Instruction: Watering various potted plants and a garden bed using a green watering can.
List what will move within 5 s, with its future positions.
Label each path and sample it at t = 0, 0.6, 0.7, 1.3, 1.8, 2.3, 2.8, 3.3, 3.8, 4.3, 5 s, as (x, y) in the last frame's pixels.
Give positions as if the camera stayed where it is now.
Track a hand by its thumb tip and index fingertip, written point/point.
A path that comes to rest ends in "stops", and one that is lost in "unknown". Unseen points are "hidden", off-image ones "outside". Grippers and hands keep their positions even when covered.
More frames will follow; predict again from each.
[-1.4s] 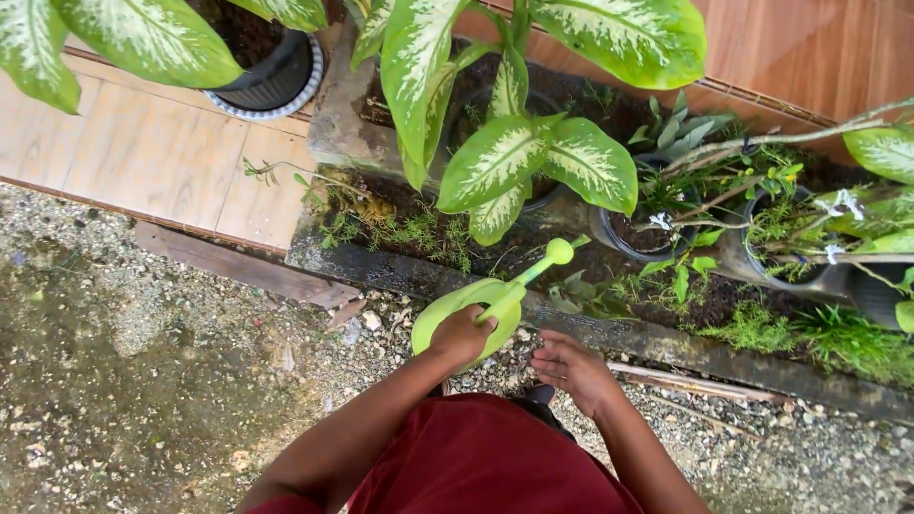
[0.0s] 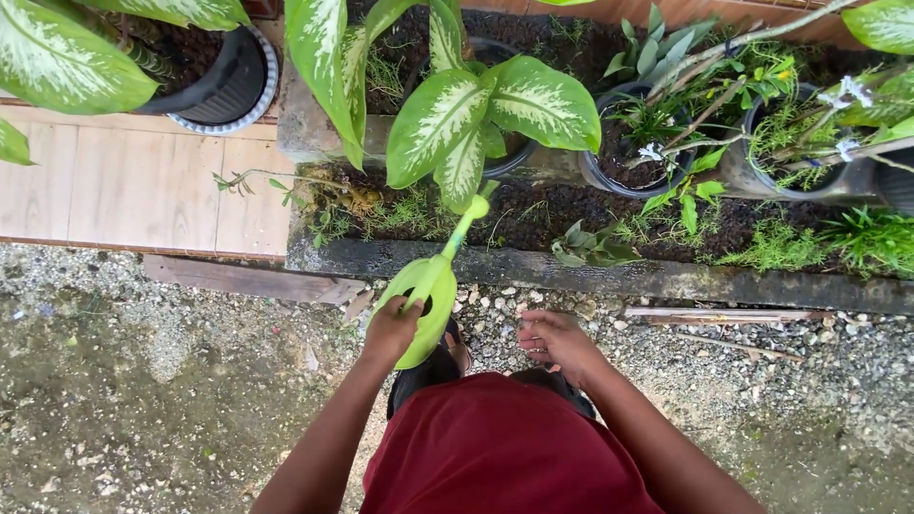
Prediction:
green plastic watering can: (418, 307) (425, 306) (413, 308) (334, 311) (381, 290) (488, 295) (521, 285) (445, 295) (379, 248) (369, 204) (366, 228)
left hand: (423, 303)/(416, 306) (426, 298)/(419, 300) (415, 302)/(409, 306) (320, 298)/(319, 305) (377, 279)/(373, 286) (496, 285)/(482, 290) (513, 263)/(501, 274) (423, 265)/(411, 276) (363, 208)/(353, 230) (369, 152)/(337, 156) (365, 180)/(345, 187)
right hand: (527, 324)/(524, 316) (544, 335)/(540, 324) (542, 333)/(538, 322) (520, 325)/(518, 317) (551, 328)/(549, 320) (599, 326)/(594, 317) (639, 309)/(629, 304) (632, 287)/(620, 282) (618, 309)/(610, 302) (596, 321)/(584, 313) (581, 314)/(576, 308)

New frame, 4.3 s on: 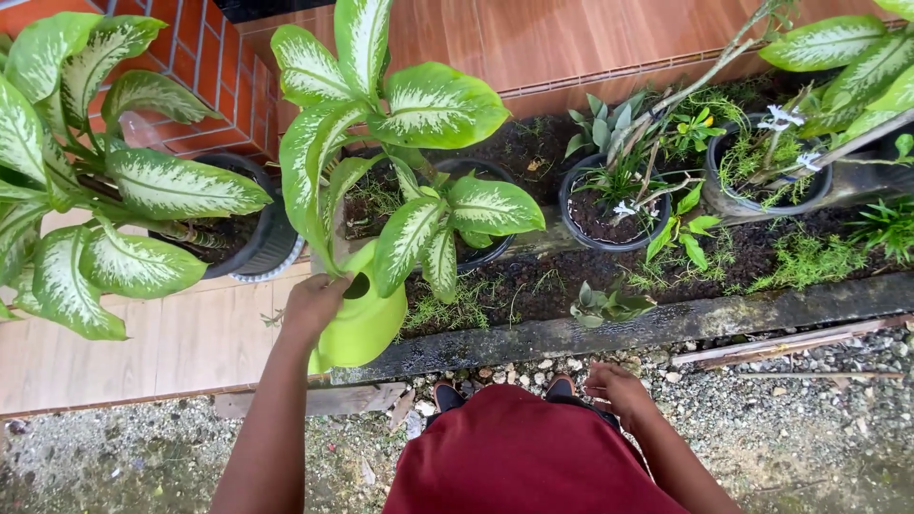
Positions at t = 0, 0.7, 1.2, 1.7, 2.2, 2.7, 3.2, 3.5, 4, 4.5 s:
green plastic watering can: (360, 311) (363, 331) (397, 359) (472, 348) (539, 295) (585, 271) (586, 236) (579, 233) (591, 268) (559, 301)
left hand: (350, 273)/(332, 280) (354, 293)/(344, 302) (390, 334)/(385, 342) (455, 331)/(455, 339) (537, 294)/(533, 293) (501, 314)/(503, 312) (418, 398)/(423, 405) (416, 442)/(420, 455) (407, 414)/(410, 419) (402, 448)/(414, 464)
right hand: (598, 373)/(588, 367) (583, 369)/(581, 365) (585, 377)/(586, 371) (577, 358)/(571, 352) (552, 329)/(550, 300) (597, 252)/(604, 246) (603, 206)/(614, 204) (602, 197)/(611, 203) (607, 241)/(619, 241) (579, 286)/(582, 287)

